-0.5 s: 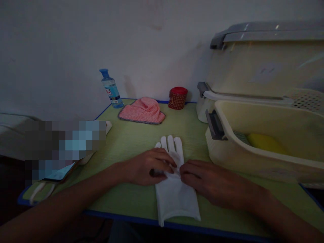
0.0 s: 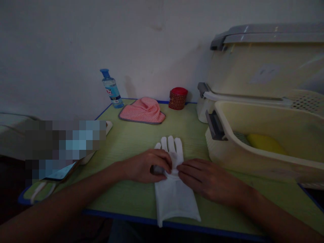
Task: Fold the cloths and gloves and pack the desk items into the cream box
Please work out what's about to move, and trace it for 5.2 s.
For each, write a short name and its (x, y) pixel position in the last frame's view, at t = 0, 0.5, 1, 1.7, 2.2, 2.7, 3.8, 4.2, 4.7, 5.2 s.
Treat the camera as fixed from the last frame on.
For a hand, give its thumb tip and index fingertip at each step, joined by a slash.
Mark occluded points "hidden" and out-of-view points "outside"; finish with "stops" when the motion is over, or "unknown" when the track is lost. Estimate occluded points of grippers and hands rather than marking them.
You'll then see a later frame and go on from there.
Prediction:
white fabric glove: (174, 181) (173, 183) (175, 186) (173, 169) (175, 164) (175, 160) (178, 164) (177, 165) (177, 154) (174, 165)
left hand: (167, 178)/(171, 177) (166, 181)/(171, 178) (165, 181)/(170, 182) (166, 150)/(173, 150) (170, 161)/(169, 149) (168, 150)/(164, 139) (183, 179)/(185, 152) (181, 186)/(185, 151) (172, 158)/(181, 152) (169, 154)/(168, 138)
right hand: (183, 177)/(179, 177) (183, 180)/(179, 179) (187, 178)/(177, 180) (182, 170)/(180, 167) (182, 166)/(183, 157) (184, 160)/(186, 149) (185, 161)/(182, 158) (186, 172)/(177, 165) (192, 156)/(187, 153) (187, 152)/(182, 150)

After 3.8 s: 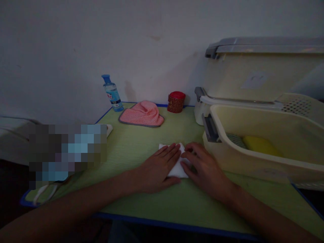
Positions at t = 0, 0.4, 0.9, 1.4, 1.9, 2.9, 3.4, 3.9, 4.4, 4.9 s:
white fabric glove: (176, 165) (175, 167) (174, 156) (172, 167) (178, 170) (172, 155) (171, 153) stops
left hand: (181, 180)/(183, 154) (179, 187)/(182, 153) (170, 160)/(178, 154) (167, 156)/(166, 140) (175, 180)/(183, 157) (158, 159)/(173, 146) (165, 166)/(173, 144) (161, 162)/(168, 138) (164, 162)/(168, 138) (166, 168)/(169, 156)
right hand: (183, 162)/(179, 160) (184, 173)/(175, 167) (189, 157)/(184, 155) (184, 154)/(180, 152) (193, 153)/(185, 154) (192, 161)/(183, 158) (183, 160)/(178, 160) (183, 155)/(180, 159) (181, 160)/(179, 163) (181, 157)/(180, 160)

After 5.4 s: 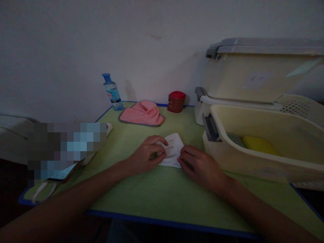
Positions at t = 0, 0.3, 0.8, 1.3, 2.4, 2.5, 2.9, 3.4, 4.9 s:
white fabric glove: (172, 151) (169, 151) (169, 151) (170, 151) (170, 151) (170, 151) (169, 152) (170, 158) (176, 152)
left hand: (164, 152)/(164, 154) (157, 139)/(159, 136) (171, 137)/(170, 138) (170, 133)/(172, 135) (170, 138)/(172, 135) (169, 138)/(172, 135) (168, 140)/(171, 136) (174, 139)/(177, 133) (181, 158)/(175, 138)
right hand: (179, 159)/(181, 164) (178, 159)/(180, 163) (179, 158)/(180, 164) (179, 159)/(180, 163) (180, 158)/(181, 162) (180, 157)/(180, 162) (179, 156)/(175, 143) (175, 160)/(172, 145) (179, 149)/(178, 134)

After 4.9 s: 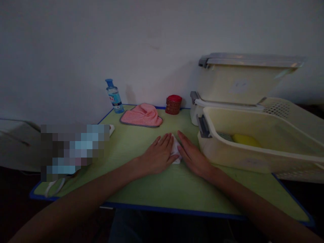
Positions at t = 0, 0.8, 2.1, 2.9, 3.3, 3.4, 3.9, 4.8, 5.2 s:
white fabric glove: (175, 150) (172, 150) (171, 154) (169, 153) (168, 152) stops
left hand: (179, 155)/(173, 138) (178, 158)/(171, 139) (178, 172)/(173, 143) (172, 167)/(168, 142) (170, 162)/(166, 139) (167, 151)/(165, 136) (161, 148)/(162, 141) (160, 146)/(160, 144) (160, 146)/(161, 140)
right hand: (177, 146)/(176, 133) (172, 152)/(169, 139) (175, 167)/(165, 149) (173, 179)/(166, 152) (175, 177)/(166, 149) (174, 169)/(166, 147) (176, 157)/(170, 156) (172, 162)/(167, 160) (172, 163)/(167, 160)

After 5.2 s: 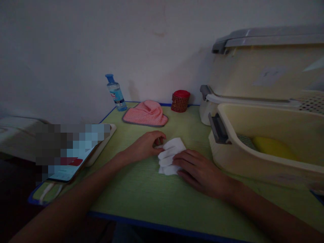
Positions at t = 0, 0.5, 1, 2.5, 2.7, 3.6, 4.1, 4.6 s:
left hand: (165, 149)/(165, 142) (163, 147)/(166, 139) (164, 148)/(167, 151) (168, 148)/(172, 150) stops
right hand: (178, 171)/(172, 167) (178, 171)/(172, 167) (175, 174)/(170, 165) (175, 175)/(168, 164) (175, 175)/(169, 164) (172, 163)/(169, 162) stops

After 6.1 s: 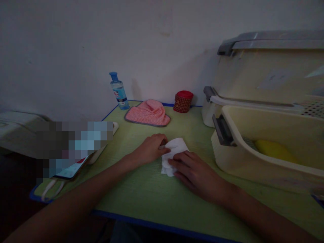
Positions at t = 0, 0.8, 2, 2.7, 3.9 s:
white fabric glove: (173, 155) (175, 154) (181, 155) (182, 160) (183, 168)
left hand: (168, 149)/(166, 145) (170, 149)/(170, 147) (174, 161)/(170, 165) unknown
right hand: (175, 172)/(168, 165) (176, 180)/(166, 169) (176, 185)/(166, 172) (181, 183)/(178, 183) (190, 155)/(184, 157)

